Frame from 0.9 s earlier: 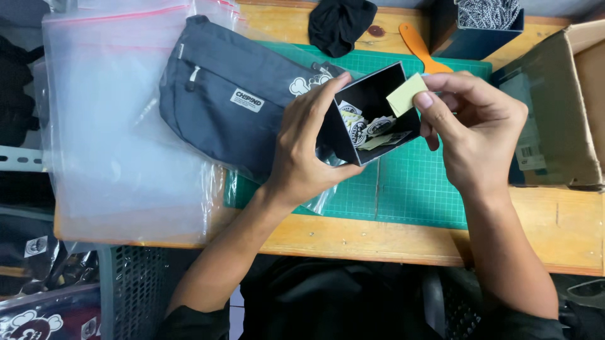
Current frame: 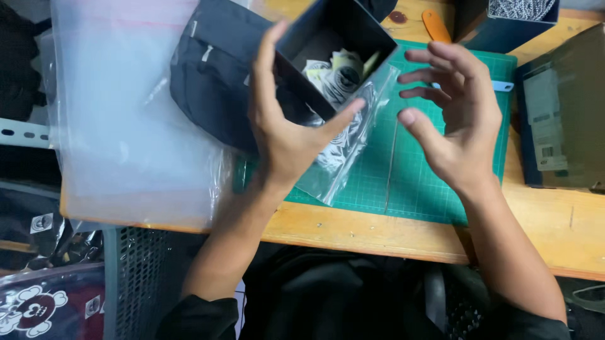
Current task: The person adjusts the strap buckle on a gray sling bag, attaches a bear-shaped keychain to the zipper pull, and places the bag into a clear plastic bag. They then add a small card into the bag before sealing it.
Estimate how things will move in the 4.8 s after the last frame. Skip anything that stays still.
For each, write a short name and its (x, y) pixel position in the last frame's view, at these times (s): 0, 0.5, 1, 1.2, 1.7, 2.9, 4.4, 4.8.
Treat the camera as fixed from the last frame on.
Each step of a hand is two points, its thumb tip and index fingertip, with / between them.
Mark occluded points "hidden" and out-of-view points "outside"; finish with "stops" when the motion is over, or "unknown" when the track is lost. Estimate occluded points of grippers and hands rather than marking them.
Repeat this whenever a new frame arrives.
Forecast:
small black sticker box: (336, 55) (429, 25) (414, 40) stops
small round-logo sticker card: (332, 151) (332, 151) (334, 135) (366, 121) (378, 121) (296, 102) stops
gray sling bag with keychain: (227, 76) (227, 76) (227, 76) (263, 85) (251, 82) (255, 90) (255, 101) (255, 100)
clear plastic zip bag: (265, 94) (265, 94) (265, 94) (284, 94) (272, 90) (272, 96) (273, 105) (272, 104)
left hand: (360, 94)/(280, 30) (344, 85)/(343, 85) (330, 82)/(305, 114) (362, 123)/(328, 142) (359, 128)/(351, 134) (330, 177)/(334, 182) (327, 187)/(336, 194) (329, 187)/(336, 196)
right hand: (403, 109)/(437, 50) (439, 45)/(444, 42) (330, 146)/(342, 121) (366, 124)/(369, 117) (389, 127)/(387, 125) (377, 109)/(371, 108) (351, 169)/(354, 182) (350, 174)/(352, 186)

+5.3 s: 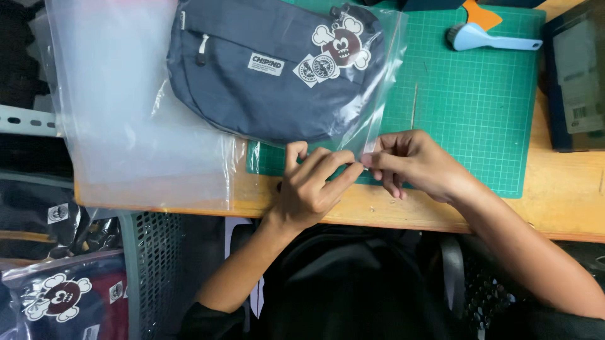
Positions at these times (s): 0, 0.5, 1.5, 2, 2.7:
right hand: (366, 161)/(374, 173) (367, 158)/(373, 172) (381, 133)/(380, 123) (388, 124)/(385, 108) (366, 161)/(368, 169)

